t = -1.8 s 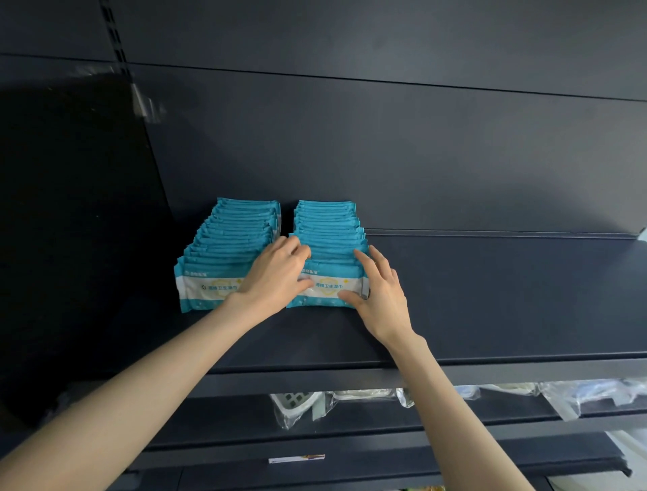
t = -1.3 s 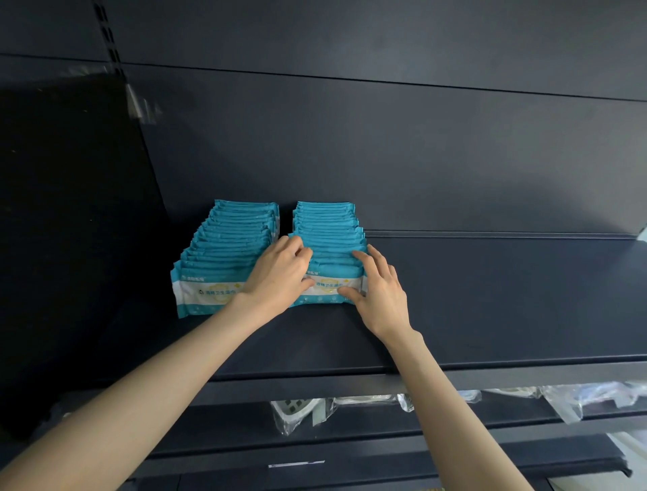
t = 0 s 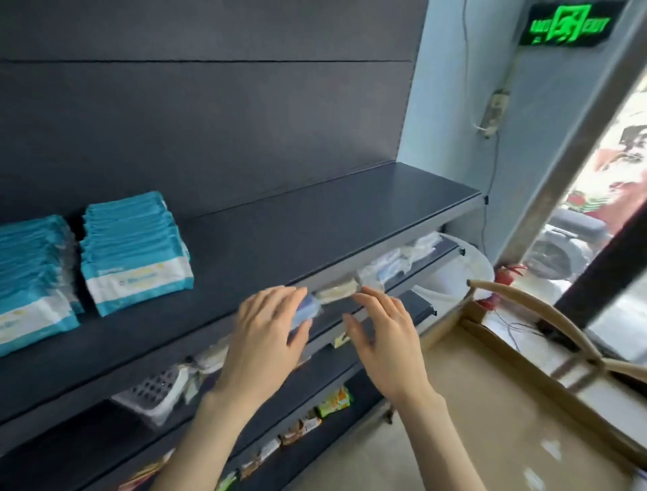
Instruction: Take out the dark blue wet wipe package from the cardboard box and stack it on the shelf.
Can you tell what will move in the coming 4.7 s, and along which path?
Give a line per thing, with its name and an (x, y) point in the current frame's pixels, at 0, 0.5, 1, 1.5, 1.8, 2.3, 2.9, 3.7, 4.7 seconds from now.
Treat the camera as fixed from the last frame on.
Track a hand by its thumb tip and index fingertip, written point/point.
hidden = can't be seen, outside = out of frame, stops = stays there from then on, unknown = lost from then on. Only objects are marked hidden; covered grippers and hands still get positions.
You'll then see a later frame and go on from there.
dark blue wet wipe pack: hidden hidden outside outside outside outside outside (464, 457) (240, 204)
dark blue wet wipe pack: hidden outside outside outside outside outside outside (500, 444) (266, 208)
left hand: (308, 317)/(304, 292) outside outside outside outside outside outside (461, 465)/(454, 450) (226, 197)/(228, 197)
right hand: (346, 315)/(349, 298) outside outside outside outside outside outside (520, 446)/(516, 431) (282, 199)/(285, 197)

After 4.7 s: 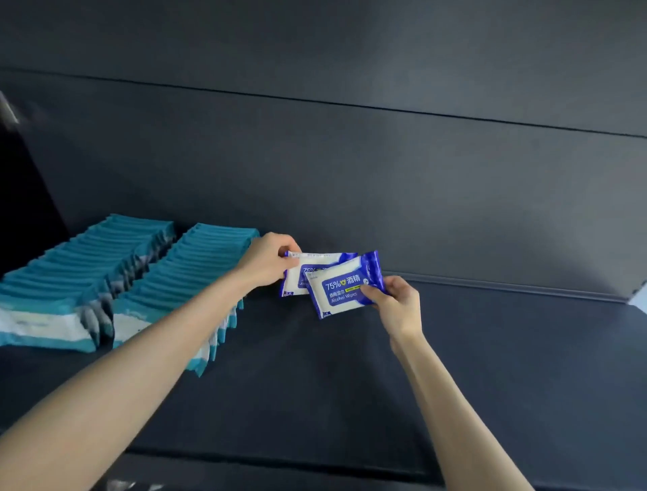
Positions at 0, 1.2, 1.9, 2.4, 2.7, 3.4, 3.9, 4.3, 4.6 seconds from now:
dark blue wet wipe pack: (308, 271) (308, 239) (305, 236) (310, 236) hidden hidden hidden hidden hidden
dark blue wet wipe pack: (345, 285) (315, 262) (311, 259) (317, 260) (321, 254) stops
left hand: (295, 258)/(298, 259) (294, 252)/(293, 238) (294, 242)/(292, 228) (293, 244)/(297, 232) (302, 237)/(306, 223) outside unknown
right hand: (363, 287)/(368, 286) (322, 257)/(337, 251) (318, 254)/(336, 243) (321, 253)/(345, 236) (347, 237)/(363, 224) outside unknown

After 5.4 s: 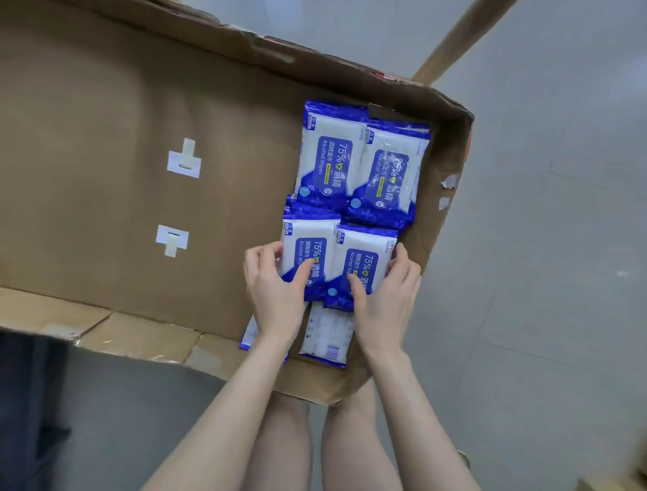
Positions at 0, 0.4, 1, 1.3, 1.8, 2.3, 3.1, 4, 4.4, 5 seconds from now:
dark blue wet wipe pack: (308, 258) (282, 287) (129, 435) outside hidden hidden hidden hidden hidden hidden
dark blue wet wipe pack: (361, 267) (355, 269) (231, 423) outside hidden hidden hidden hidden hidden hidden
left hand: (311, 258)/(288, 248) (282, 289)/(262, 279) (123, 447)/(98, 448) outside unknown
right hand: (350, 275)/(395, 246) (344, 274)/(385, 247) (218, 398)/(224, 391) outside unknown

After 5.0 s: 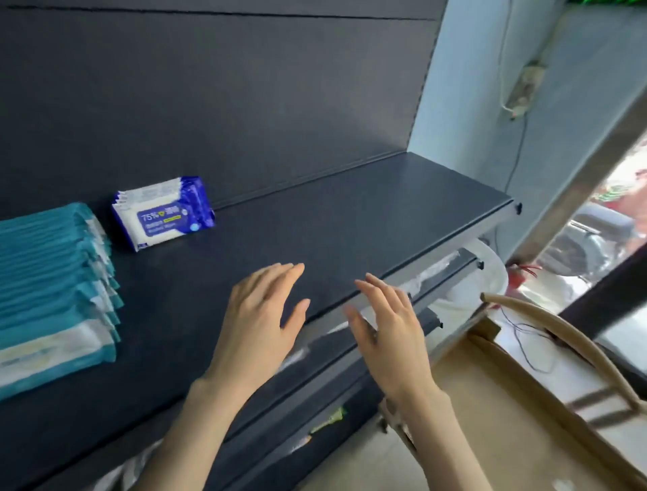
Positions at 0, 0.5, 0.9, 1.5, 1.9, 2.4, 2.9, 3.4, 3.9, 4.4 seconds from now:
left hand: (303, 297)/(298, 267) outside outside outside outside outside outside outside outside outside
right hand: (346, 306)/(354, 282) outside outside outside outside outside outside outside outside outside

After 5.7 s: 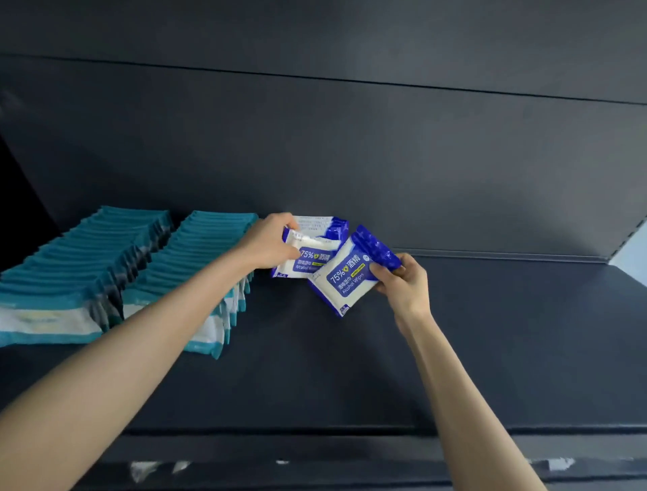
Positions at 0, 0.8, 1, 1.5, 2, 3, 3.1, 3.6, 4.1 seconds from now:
dark blue wet wipe pack: (308, 255) (303, 235) (304, 232) hidden hidden hidden hidden hidden hidden
dark blue wet wipe pack: (353, 270) (309, 258) (310, 256) (308, 254) (314, 251) stops
left hand: (298, 253)/(298, 234) (293, 251)/(292, 230) (296, 246)/(293, 228) (297, 244)/(295, 223) (323, 239)/(326, 216) unknown
right hand: (372, 265)/(378, 261) (318, 263)/(331, 258) (320, 261)/(343, 248) (321, 259)/(346, 240) (361, 249)/(378, 233) unknown

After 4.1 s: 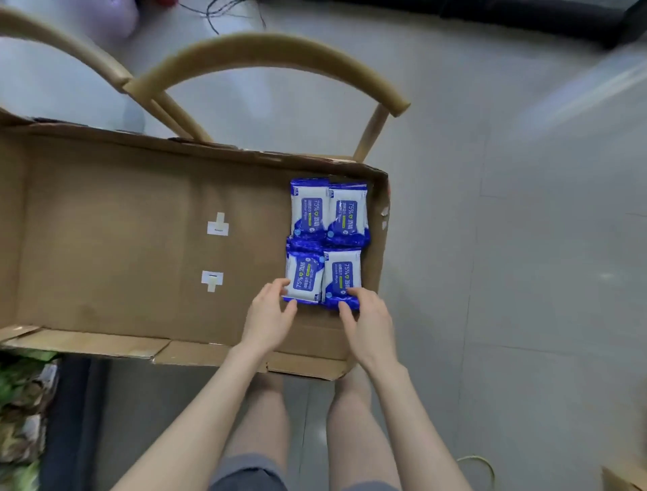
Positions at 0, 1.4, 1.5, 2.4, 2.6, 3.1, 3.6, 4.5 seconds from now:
dark blue wet wipe pack: (304, 275) (210, 384) (168, 436) hidden hidden hidden hidden hidden
dark blue wet wipe pack: (343, 277) (272, 355) (230, 397) hidden hidden hidden hidden hidden
left hand: (294, 297)/(290, 279) (196, 394)/(191, 392) (153, 451)/(144, 447) unknown
right hand: (342, 299)/(348, 285) (269, 351)/(264, 340) (229, 407)/(215, 386) unknown

